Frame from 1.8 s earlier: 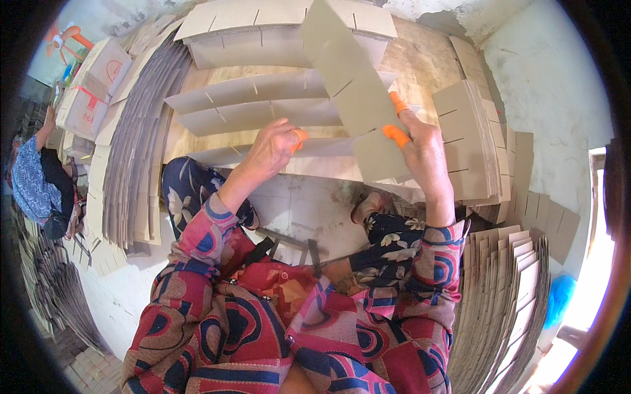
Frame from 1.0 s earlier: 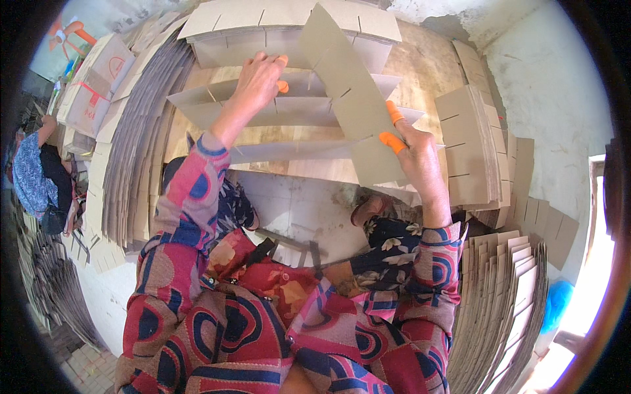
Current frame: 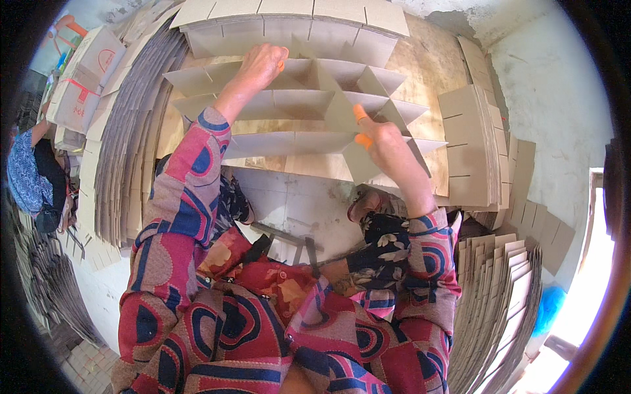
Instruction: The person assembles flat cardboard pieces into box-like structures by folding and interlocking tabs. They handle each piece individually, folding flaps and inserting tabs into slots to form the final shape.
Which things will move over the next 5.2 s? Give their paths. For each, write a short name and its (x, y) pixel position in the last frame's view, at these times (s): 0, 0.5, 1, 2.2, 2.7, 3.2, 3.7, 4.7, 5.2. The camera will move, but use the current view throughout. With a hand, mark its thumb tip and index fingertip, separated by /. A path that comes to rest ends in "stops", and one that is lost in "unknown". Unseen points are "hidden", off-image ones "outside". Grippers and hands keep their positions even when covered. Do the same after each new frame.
cardboard divider grid: (296, 105) (317, 105) (317, 105) (269, 104) (268, 102) (269, 102) (284, 99) (306, 100) (306, 100)
short slotted cardboard strip: (464, 146) (464, 146) (470, 144) (279, 94) (272, 86) (273, 93) (274, 104) (279, 109) (279, 109)
left hand: (274, 62)/(276, 61) (268, 103)/(272, 72) (256, 135)/(256, 112) (279, 144)/(283, 137) (279, 140)/(282, 134) (281, 139)/(284, 135) (275, 138)/(279, 137) (251, 143)/(248, 116) (251, 141)/(248, 116)
right hand: (360, 140)/(357, 117) (462, 141)/(474, 136) (482, 169)/(489, 166) (332, 119)/(336, 78) (324, 114)/(323, 68) (314, 118)/(307, 86) (309, 148)/(298, 101) (477, 173)/(491, 168) (482, 167)/(485, 171)

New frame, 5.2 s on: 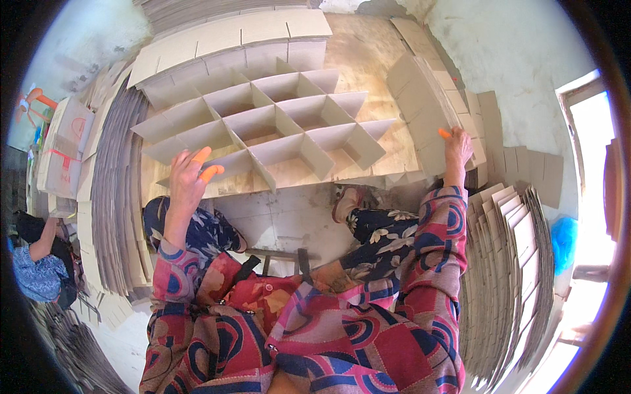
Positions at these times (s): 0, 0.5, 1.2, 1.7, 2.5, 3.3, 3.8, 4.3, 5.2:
cardboard divider grid: (258, 121) (258, 121) (266, 93) (272, 89) (253, 97) (247, 120) (247, 132) (253, 141) hidden
short slotted cardboard strip: (422, 113) (464, 39) (138, 140) (132, 149) (142, 159) (160, 156) hidden hidden hidden
left hand: (217, 171)/(208, 150) (205, 171)/(191, 148) (200, 173)/(201, 168) (199, 170)/(202, 170) (203, 169)/(206, 165) (207, 167)/(199, 147) (213, 132)/(200, 94) (208, 147)/(214, 132) (142, 181)/(124, 166)
right hand: (448, 133)/(452, 136) (470, 94)/(474, 87) (214, 131)/(210, 102) (204, 133)/(197, 108) (202, 142)/(195, 130) (220, 127)/(221, 114) (255, 120)/(263, 93) (278, 131)/(273, 130) (431, 120)/(434, 111)

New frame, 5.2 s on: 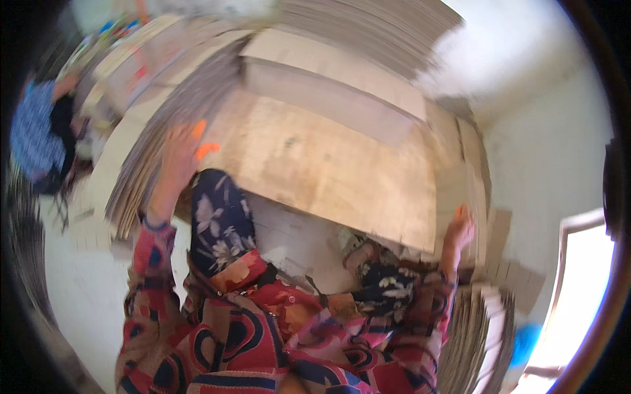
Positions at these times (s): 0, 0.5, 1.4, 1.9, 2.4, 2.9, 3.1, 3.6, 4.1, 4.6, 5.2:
short slotted cardboard strip: (454, 202) (452, 203) (453, 201) (504, 175) (469, 128) (461, 136) (458, 132) (459, 131) (454, 130) (450, 131) (448, 128)
long slotted cardboard strip: (335, 69) (335, 69) (335, 69) (335, 69) (327, 66) (323, 67) (327, 70) (325, 98) (325, 107) (319, 123) (319, 148)
left hand: (207, 148)/(199, 124) (236, 181)/(234, 170) (237, 179)/(235, 169) (247, 173)/(245, 162) (357, 101)/(353, 83) (356, 95)/(359, 89) (364, 94)/(377, 85) (362, 118)/(377, 105) (364, 137)/(376, 126) (362, 150)/(369, 142) (370, 182)/(380, 160)
right hand: (457, 212)/(461, 206) (454, 227)/(470, 225) (462, 223)/(463, 224) (486, 208)/(486, 212) (449, 164)/(457, 164) (436, 166)/(433, 165) (427, 166)/(421, 164) (421, 177)/(417, 165) (419, 166)/(416, 164) (426, 172)/(423, 162) (418, 165)/(415, 164)

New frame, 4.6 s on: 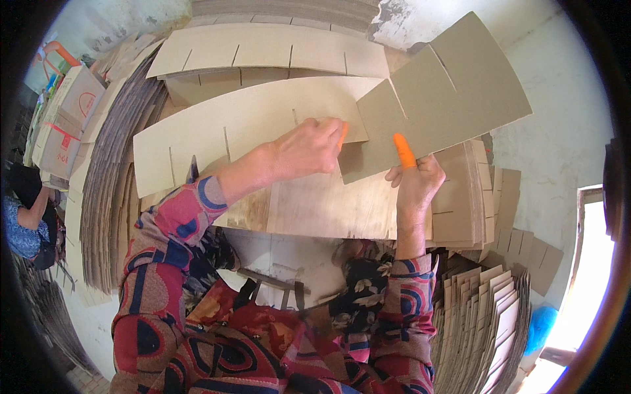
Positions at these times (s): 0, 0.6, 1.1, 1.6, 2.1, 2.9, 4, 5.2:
short slotted cardboard strip: (434, 103) (430, 99) (413, 94) (408, 94) (415, 98) (423, 97) (404, 105) (426, 93)
long slotted cardboard strip: (258, 123) (262, 157) (288, 160) (288, 158) (289, 162) (293, 175) hidden (317, 210)
long slotted cardboard strip: (266, 47) (266, 47) (262, 47) (261, 47) (269, 70) (278, 94) (302, 149) (331, 185)
long slotted cardboard strip: hidden hidden hidden hidden (244, 35) (244, 35) (271, 49) (332, 112)
left hand: (317, 148)/(323, 135) (333, 188)/(340, 158) (308, 73)/(303, 58) (306, 66)/(304, 65) (313, 89)/(335, 71) (319, 129)/(330, 113) (303, 67)/(304, 64) (336, 111)/(361, 91)
right hand: (408, 161)/(401, 149) (396, 153)/(392, 153) (377, 148)/(376, 153) (372, 151)/(371, 157) (372, 148)/(373, 150) (397, 150)/(394, 141) (386, 159)/(383, 151) (409, 147)/(412, 147)

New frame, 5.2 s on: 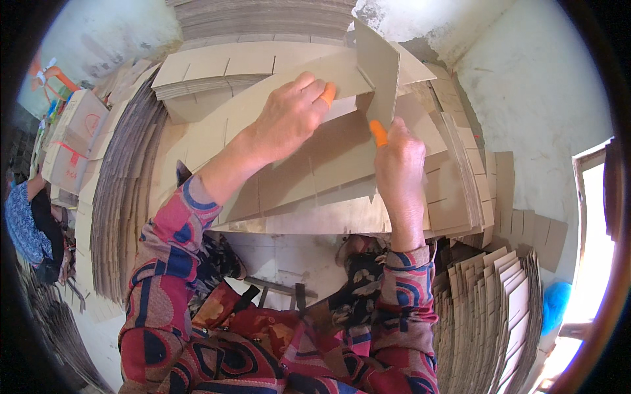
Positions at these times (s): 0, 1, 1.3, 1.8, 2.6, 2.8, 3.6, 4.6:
short slotted cardboard strip: (380, 79) (349, 155) (363, 183) stops
long slotted cardboard strip: (306, 202) (293, 192) (298, 194) (298, 194) (290, 198) stops
long slotted cardboard strip: (306, 167) (290, 174) (284, 174) (284, 174) (284, 174) (284, 174) (284, 174) (277, 171)
long slotted cardboard strip: (286, 98) (291, 141) (272, 146) stops
short slotted cardboard strip: (449, 182) (449, 182) (449, 182) (438, 173) (439, 156) (360, 158) (328, 164) (317, 169)
left hand: (313, 111)/(332, 90) (305, 149)/(307, 117) (275, 137)/(276, 122) (328, 183)/(329, 131) (279, 203)/(283, 193) (287, 210)/(289, 197) (291, 197)/(290, 185) (267, 167)/(269, 161)
right hand: (384, 135)/(387, 135) (363, 145)/(366, 143) (445, 175)/(453, 162) (461, 203)/(469, 190) (456, 186)/(470, 168) (406, 201)/(418, 169) (368, 202)/(378, 170) (365, 206)/(360, 174)

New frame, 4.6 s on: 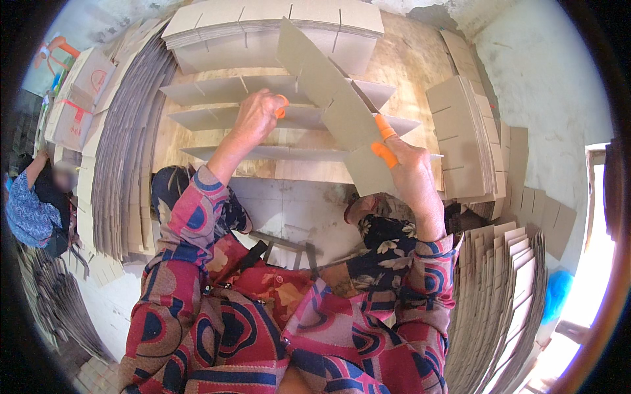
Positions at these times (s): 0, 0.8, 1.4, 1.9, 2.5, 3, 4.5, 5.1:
long slotted cardboard strip: (291, 117) (263, 107) stops
short slotted cardboard strip: (337, 106) (331, 123) stops
short slotted cardboard strip: (457, 136) (457, 136) (458, 137) (461, 134) (391, 83) (275, 94) (260, 103) (256, 102)
left hand: (282, 110)/(284, 105) (292, 103)/(283, 85) (277, 147)/(274, 126) (275, 148)/(270, 129) (274, 153)/(271, 138) (270, 149)/(277, 141) (276, 140)/(273, 140) (275, 139)/(277, 136)
right hand: (383, 152)/(381, 117) (358, 156)/(354, 133) (472, 171)/(485, 164) (479, 162)/(481, 163) (418, 131)/(440, 101) (331, 141)/(336, 93) (305, 131)/(295, 90) (306, 133)/(294, 94)

